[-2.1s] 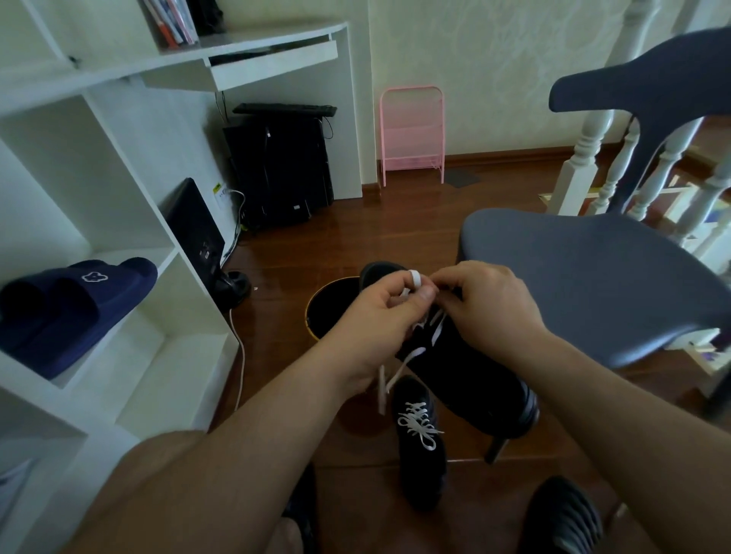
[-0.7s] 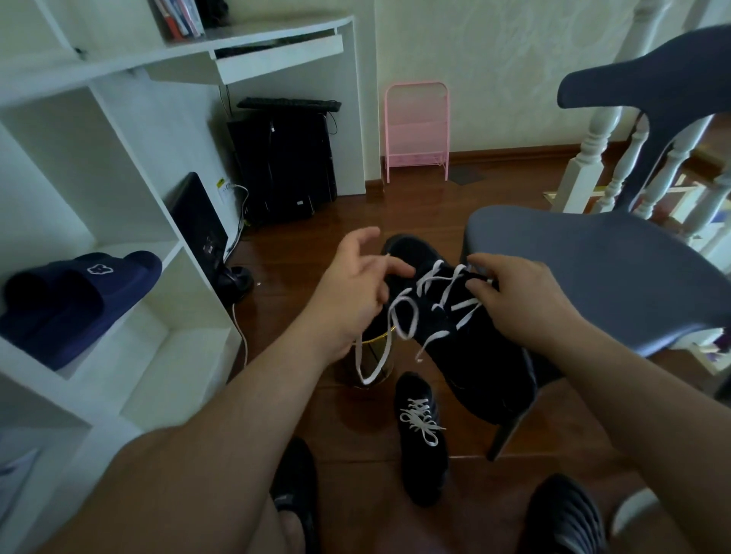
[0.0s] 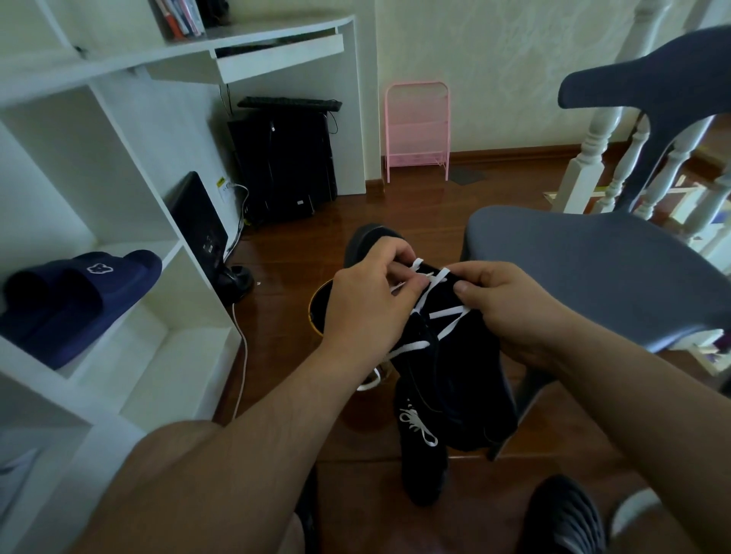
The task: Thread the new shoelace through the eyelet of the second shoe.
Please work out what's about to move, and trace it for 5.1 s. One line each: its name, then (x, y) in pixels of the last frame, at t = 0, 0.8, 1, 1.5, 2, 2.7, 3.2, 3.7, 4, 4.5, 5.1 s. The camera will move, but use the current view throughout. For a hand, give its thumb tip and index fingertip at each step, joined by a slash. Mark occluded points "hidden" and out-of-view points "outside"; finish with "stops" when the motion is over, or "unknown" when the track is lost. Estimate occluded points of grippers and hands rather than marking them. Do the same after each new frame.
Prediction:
black sneaker: (440, 337) (453, 353) (450, 360) (440, 355) (436, 304) (431, 261) (424, 256) (415, 271) (414, 271) (412, 276) (406, 281)
white shoelace: (432, 299) (428, 324) (420, 327) (403, 318) (428, 275) (429, 245) (422, 241) (414, 250) (419, 256) (424, 261) (424, 267)
left hand: (422, 276)/(414, 260) (421, 286)/(426, 274) (418, 282)/(428, 290) (375, 225)/(381, 218) (414, 293)/(396, 316) (394, 269)/(387, 253) (384, 268)/(374, 247) (368, 275)/(369, 248) (359, 270)/(364, 243) (363, 269)/(368, 255) (358, 271)/(360, 248)
right hand: (455, 289)/(426, 284) (444, 295)/(425, 293) (449, 307)/(427, 301) (438, 297)/(421, 284) (473, 260)/(455, 244) (472, 229)/(455, 251) (474, 225)/(464, 232) (446, 262)/(451, 268) (471, 264)/(476, 281) (460, 249)/(460, 292) (458, 257)/(457, 284)

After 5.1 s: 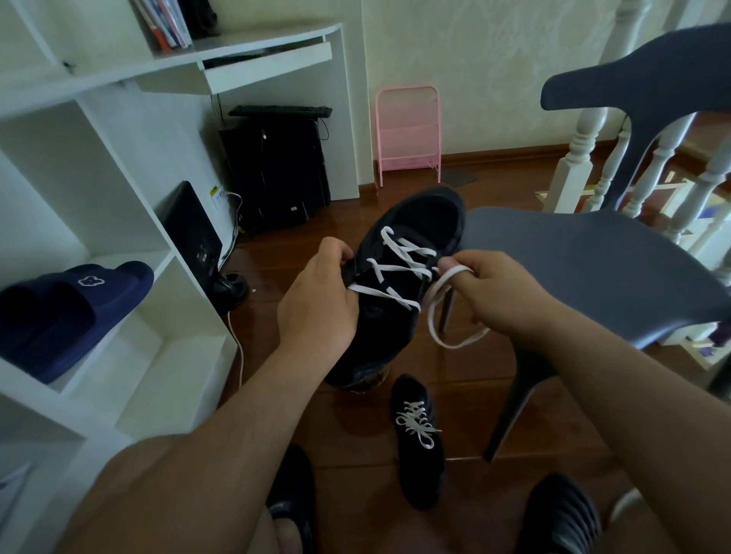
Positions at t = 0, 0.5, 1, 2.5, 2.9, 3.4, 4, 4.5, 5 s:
black sneaker: (392, 286) (391, 284) (393, 328) (425, 395) (390, 286) (321, 270) (394, 394) (395, 352) (403, 387)
white shoelace: (409, 271) (402, 276) (424, 302) (482, 370) (407, 249) (353, 219) (420, 351) (421, 317) (441, 361)
left hand: (344, 277)/(346, 254) (339, 271)/(347, 244) (355, 300)/(379, 270) (406, 349)/(457, 335) (339, 283)/(377, 248) (280, 265)/(307, 232) (376, 342)/(410, 283) (368, 312)/(408, 271) (395, 339)/(425, 317)
right hand: (442, 260)/(442, 287) (461, 289)/(464, 308) (452, 254)/(444, 248) (449, 290)/(431, 263) (451, 290)/(441, 264) (457, 281)/(450, 291) (402, 304)/(394, 299) (443, 277)/(437, 296) (376, 302)/(375, 311)

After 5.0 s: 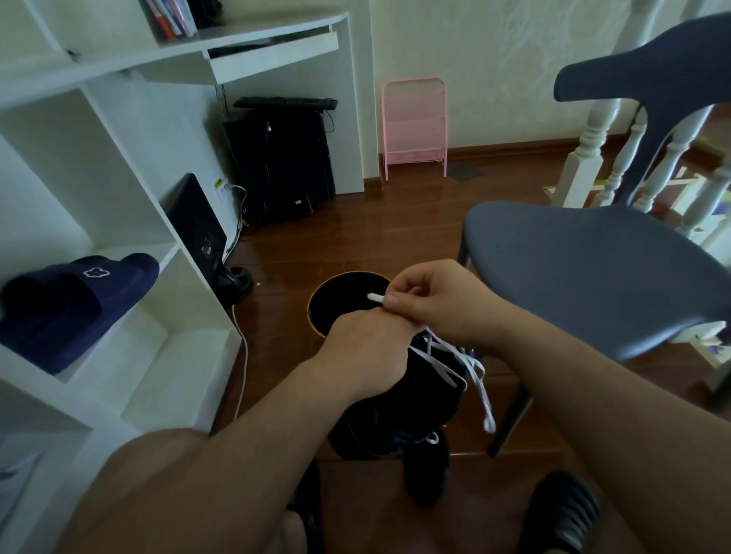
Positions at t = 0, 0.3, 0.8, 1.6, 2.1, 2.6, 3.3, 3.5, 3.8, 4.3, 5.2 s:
black sneaker: (411, 383) (410, 359) (405, 325) (410, 317) (426, 327) (437, 332) (431, 282) (422, 280) (415, 272) (425, 290) (424, 284)
white shoelace: (451, 356) (447, 319) (417, 291) (410, 275) (423, 285) (423, 282) (429, 233) (414, 242) (407, 247) (416, 261) (414, 253)
left hand: (403, 334)/(434, 312) (385, 315)/(430, 269) (379, 276)/(388, 273) (384, 258)/(398, 278) (402, 289)/(411, 290) (400, 301)/(421, 245) (429, 259)/(400, 220) (345, 242)/(339, 229) (329, 253)/(343, 240) (317, 288)/(309, 296) (349, 265)/(345, 269)
right hand: (385, 296)/(384, 305) (448, 252)/(435, 230) (421, 272)/(424, 283) (426, 247)/(422, 259) (421, 256)/(424, 263) (425, 259)/(427, 263) (459, 253)/(461, 268) (462, 253)/(464, 267) (457, 249)/(457, 260) (462, 257)/(465, 264) (464, 251)/(461, 262)

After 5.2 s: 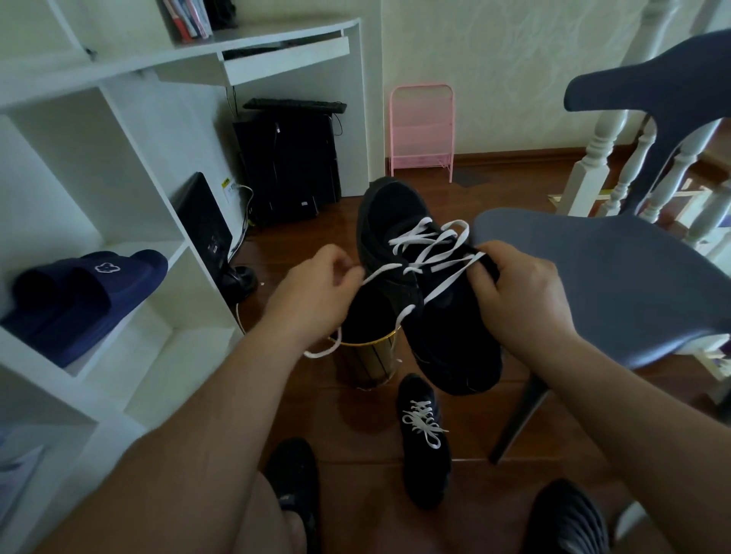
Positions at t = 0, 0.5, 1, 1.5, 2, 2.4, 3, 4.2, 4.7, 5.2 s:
black sneaker: (434, 288) (436, 287) (424, 326) (426, 334) (419, 330) (430, 326) (438, 337) (419, 283) (409, 262) (405, 270)
white shoelace: (425, 257) (419, 261) (416, 274) (418, 291) (418, 296) (417, 297) (420, 310) (419, 247) (415, 240) (413, 242)
left hand: (360, 267)/(356, 271) (340, 282)/(330, 295) (373, 251)/(386, 228) (409, 268)/(416, 265) (413, 271)/(417, 271) (421, 268)/(421, 271) (420, 278)/(428, 265) (387, 286)/(376, 278) (363, 273)/(368, 252) (356, 274)/(359, 260)
right hand: (475, 257)/(472, 267) (478, 254)/(475, 262) (446, 284)/(441, 293) (443, 270)/(423, 279) (437, 272)/(424, 280) (434, 274)/(430, 281) (432, 277)/(433, 288) (457, 247)/(446, 285) (488, 236)/(478, 235) (444, 263)/(441, 288)

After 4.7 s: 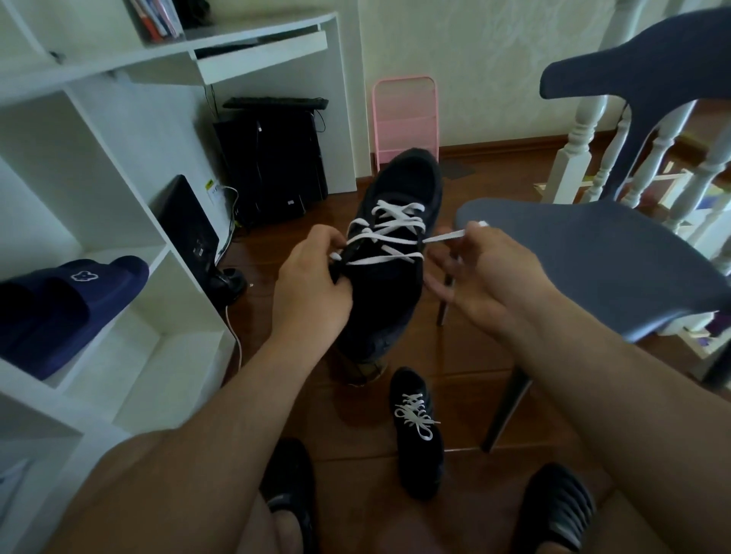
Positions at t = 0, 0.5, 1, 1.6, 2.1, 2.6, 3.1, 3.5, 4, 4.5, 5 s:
black sneaker: (386, 257) (382, 265) (381, 295) (381, 296) (367, 297) (373, 312) (382, 303) (382, 300) (393, 291) (395, 277) (396, 283)
white shoelace: (391, 234) (388, 236) (392, 281) (395, 278) (387, 276) (398, 285) (396, 273) (394, 273) (405, 265) (403, 245) (403, 254)
left hand: (341, 270)/(344, 248) (334, 272)/(335, 257) (326, 283)/(341, 268) (328, 283)/(338, 270) (323, 274)/(334, 258) (338, 280)/(351, 265) (344, 280)/(356, 259) (341, 279)/(355, 256) (349, 280)/(364, 245) (350, 271)/(361, 239) (355, 277)/(370, 243)
right hand: (463, 227)/(453, 227) (420, 256)/(418, 282) (421, 278)/(433, 306) (425, 308)/(430, 294) (459, 270)/(459, 284) (451, 257)/(465, 263) (415, 280)/(411, 268) (404, 273)/(395, 270) (416, 288)/(419, 304) (411, 263)/(405, 271) (408, 272)/(411, 272)

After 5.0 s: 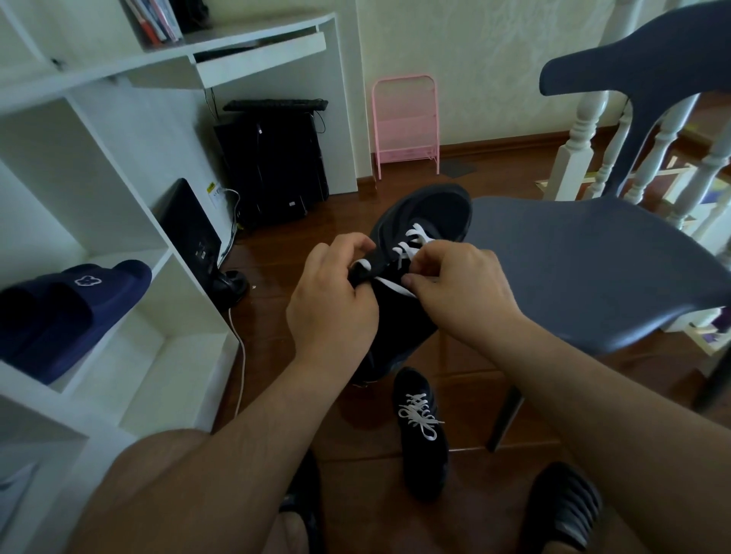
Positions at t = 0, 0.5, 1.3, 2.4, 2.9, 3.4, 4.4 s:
black sneaker: (396, 283) (409, 286) (410, 294) (411, 298) (421, 329) (421, 329) (424, 321)
white shoelace: (403, 254) (411, 261) (413, 254) (411, 252) (416, 290) (405, 280) (414, 282)
left hand: (355, 278)/(369, 243) (366, 284)/(381, 245) (382, 287)/(391, 249) (372, 274)/(380, 254) (389, 292)/(405, 291) (388, 282)/(407, 286) (411, 287)/(410, 281)
right hand: (408, 272)/(411, 272) (422, 280)/(418, 271) (432, 288)/(423, 287) (433, 233)/(428, 248) (418, 270)/(409, 273) (427, 271)/(423, 253) (407, 269)/(412, 240)

